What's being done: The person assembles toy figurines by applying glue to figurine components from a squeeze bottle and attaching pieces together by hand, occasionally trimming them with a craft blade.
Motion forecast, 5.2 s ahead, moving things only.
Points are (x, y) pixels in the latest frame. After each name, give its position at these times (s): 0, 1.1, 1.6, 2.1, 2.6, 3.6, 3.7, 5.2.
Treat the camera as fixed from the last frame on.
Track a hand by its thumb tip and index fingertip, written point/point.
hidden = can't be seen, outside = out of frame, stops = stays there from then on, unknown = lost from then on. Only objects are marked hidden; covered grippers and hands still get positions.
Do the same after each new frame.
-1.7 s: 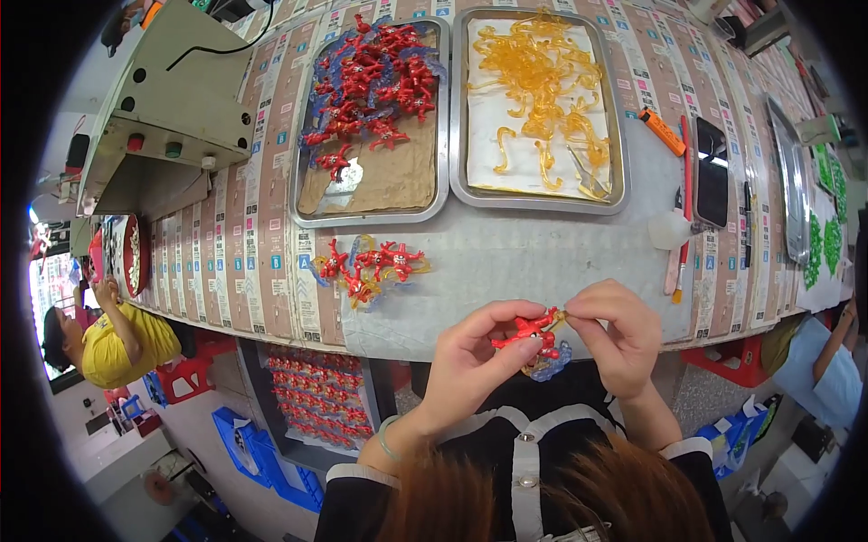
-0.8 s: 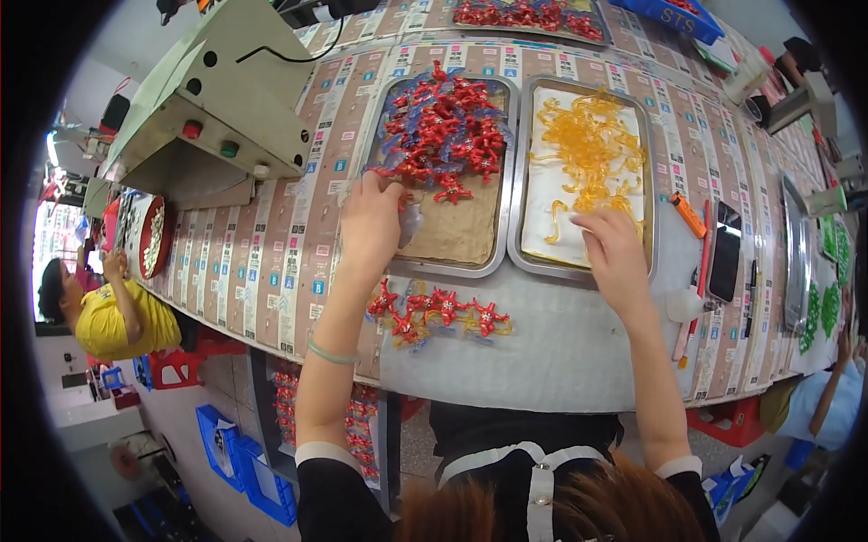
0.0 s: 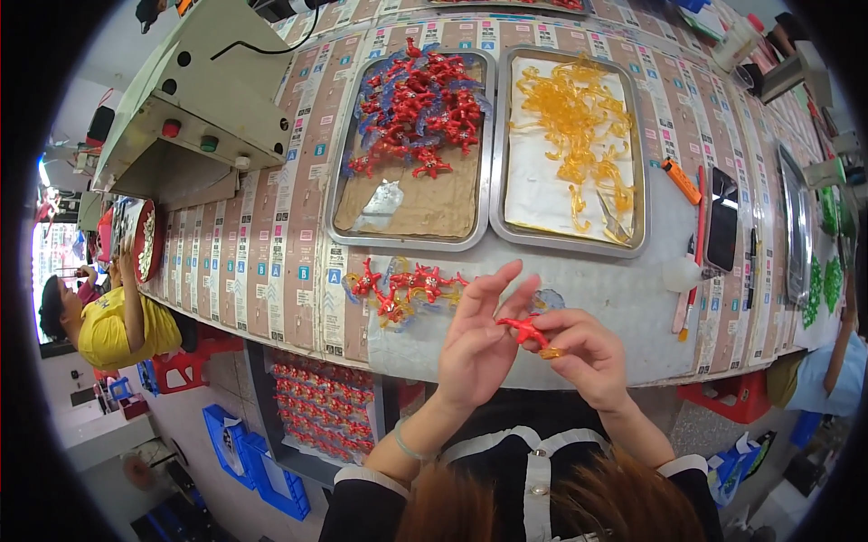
red figurine with blue base: (526, 328) (551, 359) (558, 354) (568, 352) (570, 343) (555, 335) (554, 334) (554, 326)
translucent yellow ribbon piece: (551, 352) (543, 349) (541, 355) (537, 355) (536, 353) (544, 328) (543, 327) (564, 324)
left hand: (499, 323)/(507, 281) (534, 350)/(551, 323) (542, 373)/(549, 334) (537, 374)/(543, 345) (543, 368)/(549, 326) (529, 319)/(540, 296) (527, 317)/(539, 294) (546, 333)/(542, 318)
right hand: (549, 362)/(547, 353) (557, 364)/(558, 354) (548, 373)/(561, 367) (543, 371)/(557, 370) (553, 361)/(565, 356) (565, 348)/(563, 337) (564, 346)/(563, 335) (574, 333)/(577, 324)

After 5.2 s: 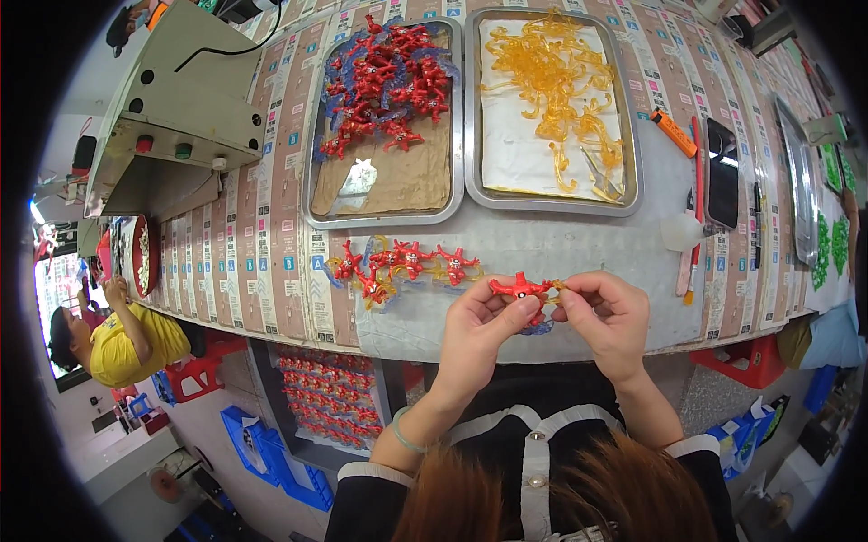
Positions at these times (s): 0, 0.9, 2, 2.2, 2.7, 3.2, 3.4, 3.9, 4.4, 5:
red figurine with blue base: (526, 295) (541, 286) (537, 323) (504, 294) (530, 298) (519, 291) (519, 292) (522, 294) (510, 305) (512, 309)
translucent yellow ribbon piece: (551, 291) (567, 303) (539, 317) (512, 289) (540, 291) (524, 292) (525, 292) stops
white glue squeeze bottle: (681, 232) (681, 232) (681, 232) (681, 232) (642, 317) (622, 349) (619, 349) (624, 350) (628, 341) (621, 342)
left hand: (531, 302)/(527, 287) (512, 283)/(524, 257) (524, 327)/(536, 289) (492, 299)/(497, 257) (517, 310)/(518, 262) (518, 318)/(512, 266) (519, 320)/(514, 267) (517, 316)/(511, 267) (484, 287)/(499, 261) (482, 289)/(501, 263)
right hand: (563, 301)/(565, 291) (574, 309)/(572, 299) (570, 331)/(582, 318) (672, 255)/(712, 241) (615, 340)/(651, 289) (585, 383)/(641, 332) (583, 378)/(638, 331) (591, 377)/(643, 328) (601, 370)/(646, 320) (591, 367)/(636, 322)

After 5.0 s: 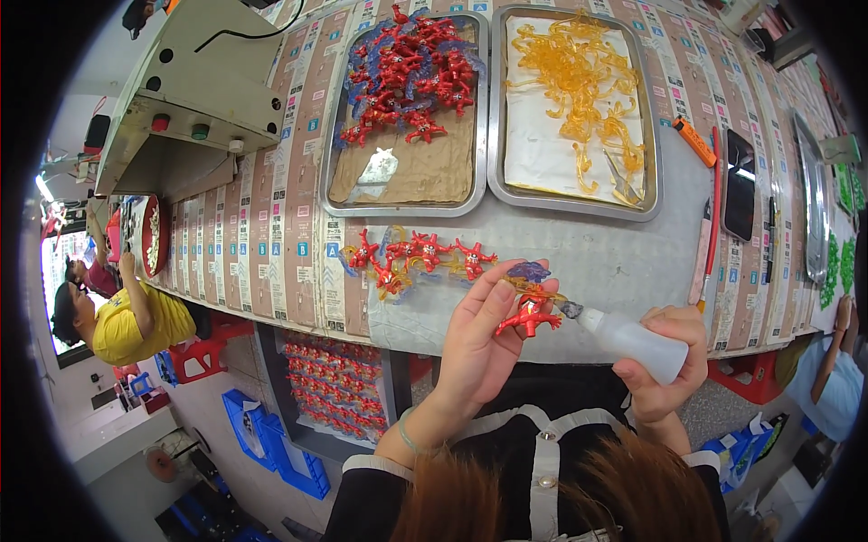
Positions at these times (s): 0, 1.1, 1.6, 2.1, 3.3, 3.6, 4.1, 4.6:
red figurine with blue base: (530, 306) (561, 327) (566, 343) (567, 338) (572, 320) (568, 317) (552, 301) (537, 302)
translucent yellow ribbon piece: (547, 297) (576, 322) (572, 332) (573, 327) (598, 314) (594, 313) (579, 289) (560, 284)
white glue squeeze bottle: (637, 346) (674, 246) (674, 246) (674, 246) (674, 246) (674, 246) (684, 273) (660, 358)
left hand: (502, 285)/(521, 260) (528, 300)/(552, 287) (541, 316)/(560, 301) (541, 310)/(561, 298) (570, 330)/(568, 313) (569, 327)/(568, 314) (539, 299)/(543, 287) (543, 311)/(525, 293)
right hand: (605, 369)/(652, 327) (565, 343)/(581, 311) (566, 355)/(585, 327) (571, 348)/(589, 321) (614, 317)/(611, 306) (604, 325)/(605, 304) (689, 280)/(694, 248) (624, 386)/(683, 341)

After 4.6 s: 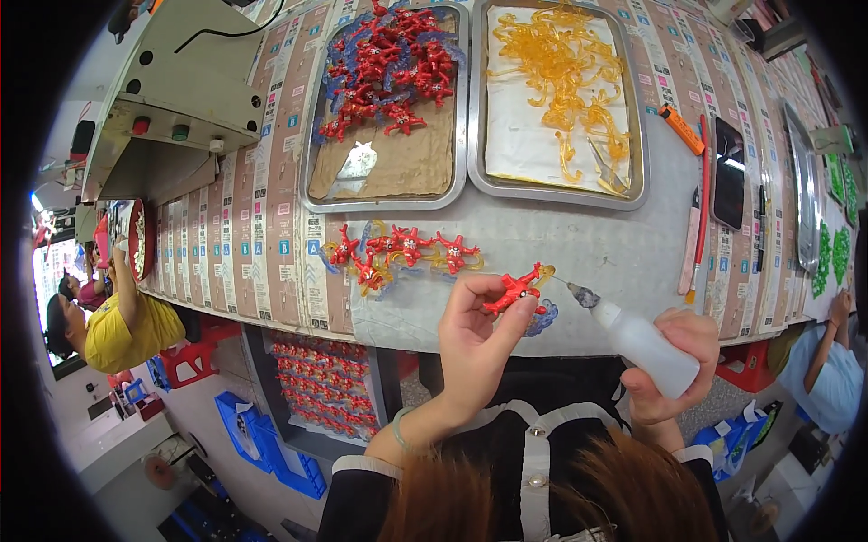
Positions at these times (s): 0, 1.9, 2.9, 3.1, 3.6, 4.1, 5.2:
red figurine with blue base: (521, 295) hidden (542, 324) (537, 321) (542, 326) (554, 318) (551, 321)
translucent yellow ribbon piece: (544, 276) hidden (574, 322) (573, 320) (571, 330) (571, 315) (562, 340)
white glue squeeze bottle: (650, 351) (673, 337) (670, 227) stops
right hand: (612, 380)/(673, 333) (650, 358)/(705, 315) (628, 297)/(636, 281) (598, 322)/(602, 311) (585, 330)/(586, 321) (587, 310)/(588, 297) (558, 303)/(540, 295)

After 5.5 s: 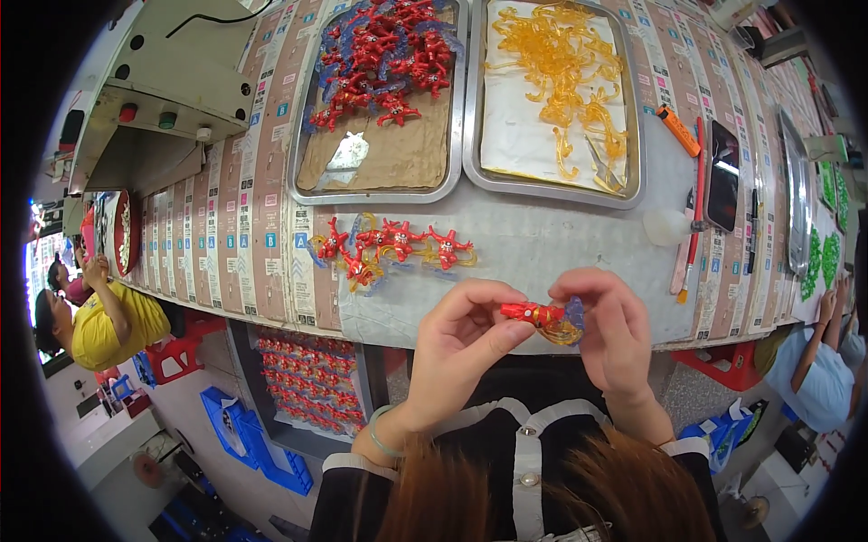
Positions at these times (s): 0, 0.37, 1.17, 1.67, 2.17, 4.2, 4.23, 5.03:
red figurine with blue base: (545, 317) (549, 328) (576, 328) (572, 330) (572, 332) (536, 302) stops
translucent yellow ribbon piece: (560, 332) (554, 349) (568, 318) (575, 320) (576, 325) (548, 292) stops
white glue squeeze bottle: (666, 226) (666, 226) (666, 226) (666, 226) (666, 226) (666, 374) stops
left hand: (523, 329)/(518, 296) (531, 340)/(533, 298) (543, 346)/(539, 277) (547, 334)/(555, 271) (554, 337)/(561, 275) (524, 321)/(514, 250) stops
right hand: (577, 315)/(564, 286) (563, 372)/(574, 319) (570, 347)/(586, 325) (566, 347)/(587, 332) (566, 347)/(587, 335) (636, 409)/(691, 349) (635, 409)/(691, 349) (626, 399)/(684, 347)

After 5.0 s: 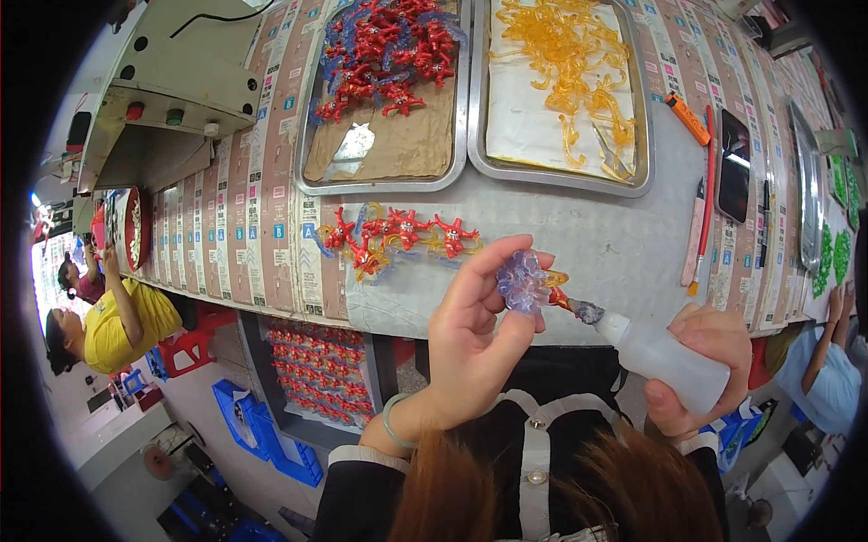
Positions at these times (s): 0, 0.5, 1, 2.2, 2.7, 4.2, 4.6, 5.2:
red figurine with blue base: (541, 289) (541, 290) (542, 285) (566, 313) (562, 307) (563, 315) (563, 314) (589, 303)
translucent yellow ribbon piece: (553, 279) (555, 280) (548, 272) (576, 305) (570, 296) (571, 310) (571, 307) (575, 318)
white glue squeeze bottle: (667, 362) (666, 367) (755, 325) (682, 208) stops
left hand: (528, 313)/(518, 239) (530, 313)/(522, 241) (525, 292)/(511, 220) (556, 316)/(559, 256) (550, 311)/(556, 255) (553, 317)/(554, 262) (551, 314)/(552, 260) (570, 358)/(561, 280)
right hand: (631, 391)/(691, 338) (621, 396)/(688, 344) (749, 359)/(777, 297) (573, 333)/(585, 312) unknown

